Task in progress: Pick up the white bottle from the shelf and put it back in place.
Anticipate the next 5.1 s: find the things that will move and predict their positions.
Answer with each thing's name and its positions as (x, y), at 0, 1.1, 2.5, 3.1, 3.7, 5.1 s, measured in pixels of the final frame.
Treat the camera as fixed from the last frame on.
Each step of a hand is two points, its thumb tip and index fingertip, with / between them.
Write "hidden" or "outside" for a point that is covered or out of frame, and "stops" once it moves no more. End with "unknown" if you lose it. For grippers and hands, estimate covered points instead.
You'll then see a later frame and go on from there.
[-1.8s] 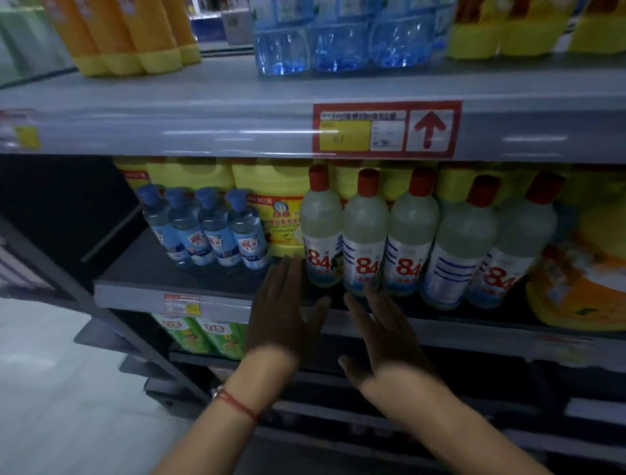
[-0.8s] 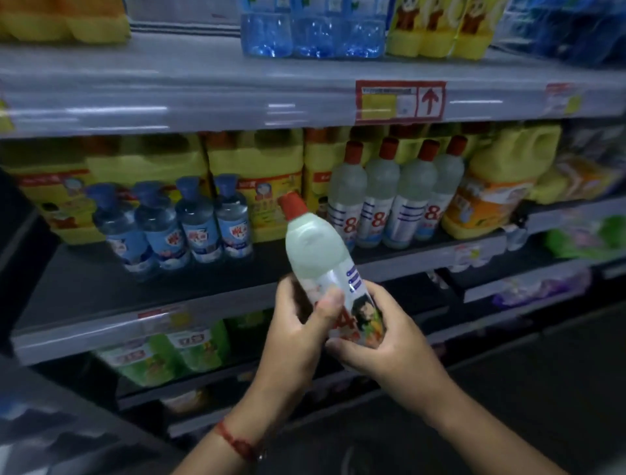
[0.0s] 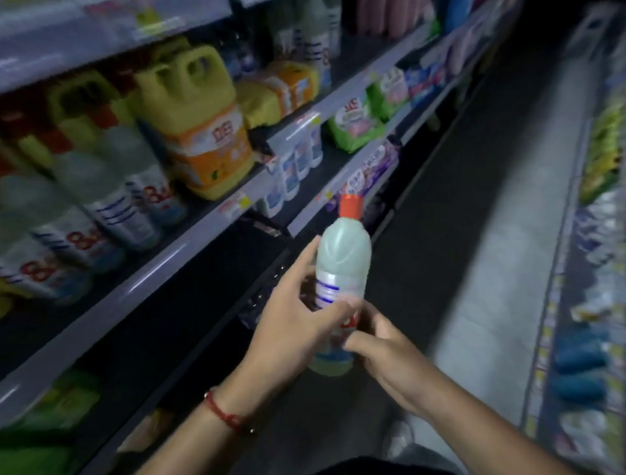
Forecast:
white 84 bottle with red cap: (340, 284) (405, 111) (322, 41) stops
white 84 bottle with red cap: (24, 250) (24, 250) (24, 250) (24, 250) (24, 250) outside
left hand: (355, 301)/(330, 237) (412, 118)/(394, 81) (355, 110)/(331, 89) (355, 108)/(324, 93) (293, 204)/(249, 195) (55, 273)/(9, 267)
right hand: (335, 349)/(323, 305) (403, 156)/(404, 143) (329, 71)/(321, 62) (368, 86)/(346, 65) (317, 186)/(276, 157) (118, 281)/(88, 242)

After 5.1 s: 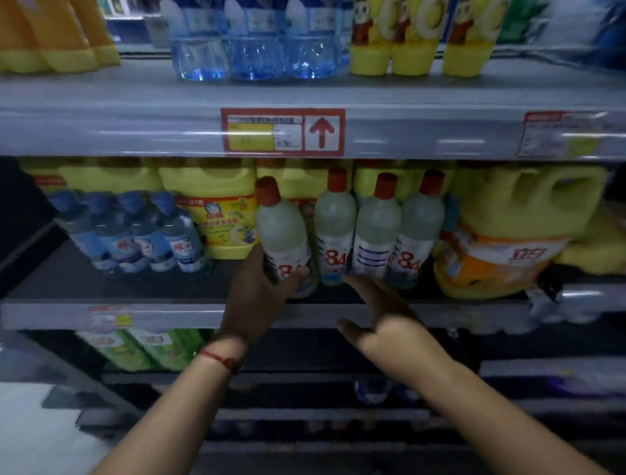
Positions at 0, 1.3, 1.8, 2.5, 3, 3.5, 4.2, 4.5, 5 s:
white 84 bottle with red cap: (285, 240) outside outside outside outside outside outside outside outside
left hand: (306, 271)/(289, 245) outside/(424, 453) outside outside outside outside outside outside outside
right hand: (334, 316)/(340, 265) outside outside outside outside outside outside outside outside

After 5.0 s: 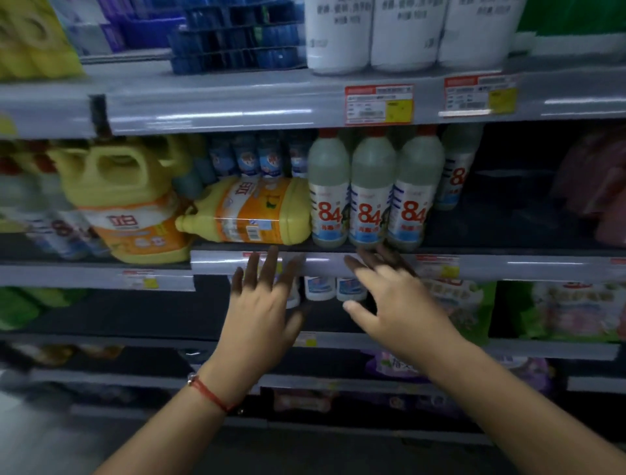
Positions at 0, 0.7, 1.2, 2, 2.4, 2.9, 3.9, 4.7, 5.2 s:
white 84 bottle with red cap: (22, 214) (22, 214) (22, 214) (28, 203) outside outside outside outside (354, 440)
left hand: (300, 311)/(289, 258) (60, 341)/(40, 295) (30, 302)/(8, 262) (40, 231)/(37, 213) outside outside outside outside (357, 454)/(386, 389)
right hand: (342, 294)/(344, 246) (71, 349)/(81, 281) (19, 312)/(28, 255) (16, 284)/(38, 240) outside outside outside outside outside/(381, 468)

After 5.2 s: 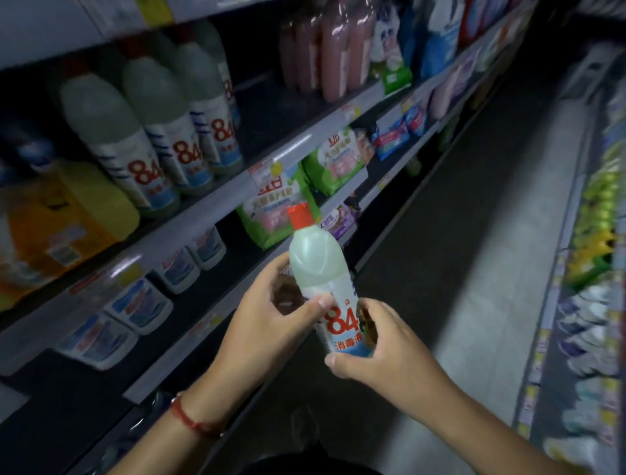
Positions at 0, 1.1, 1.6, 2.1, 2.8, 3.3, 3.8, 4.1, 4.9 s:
white 84 bottle with red cap: (328, 289) (254, 93) (237, 102) stops
left hand: (332, 301)/(314, 254) (278, 196)/(246, 165) (273, 202)/(240, 169) (242, 250)/(192, 211) outside outside outside outside unknown
right hand: (325, 356)/(344, 302) (256, 142)/(251, 123) (248, 149)/(242, 125) (274, 211)/(244, 164) outside outside outside outside unknown

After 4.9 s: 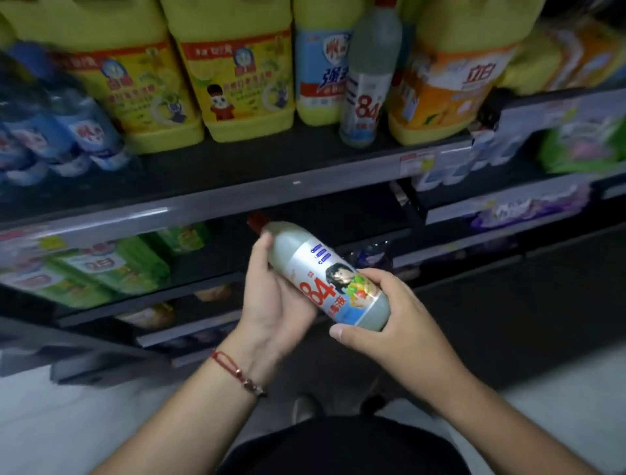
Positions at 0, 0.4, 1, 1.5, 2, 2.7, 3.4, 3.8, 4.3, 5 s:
white 84 bottle with red cap: (321, 274) (347, 299) (469, 298) outside outside outside outside outside outside outside
left hand: (276, 228)/(314, 238) (333, 287)/(345, 275) (501, 324)/(474, 255) outside outside outside outside outside outside outside
right hand: (331, 334)/(350, 278) (348, 370)/(365, 321) (395, 377)/(393, 325) outside outside outside outside outside outside outside

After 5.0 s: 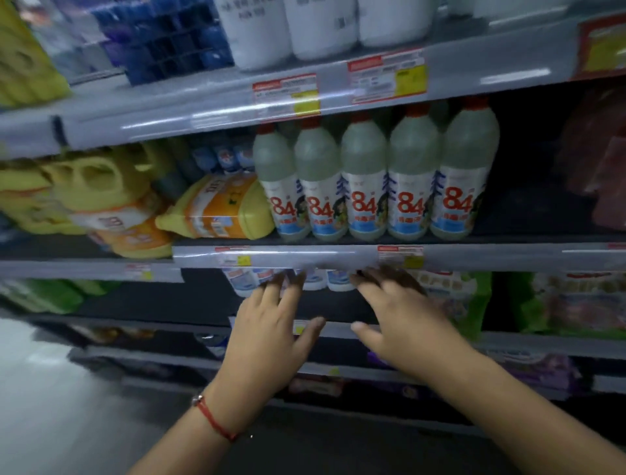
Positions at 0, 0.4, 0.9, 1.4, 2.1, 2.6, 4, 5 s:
white 84 bottle with red cap: (80, 213) (80, 213) (80, 213) (80, 213) (77, 208) outside outside outside
left hand: (323, 315)/(299, 272) (166, 358)/(143, 315) (45, 375)/(29, 334) (74, 287)/(65, 255) (99, 233)/(91, 218) outside/(8, 295) outside/(5, 369) outside
right hand: (347, 315)/(350, 264) (192, 356)/(189, 297) (51, 386)/(55, 324) (66, 312)/(82, 269) (75, 279)/(97, 248) outside outside/(12, 410) outside

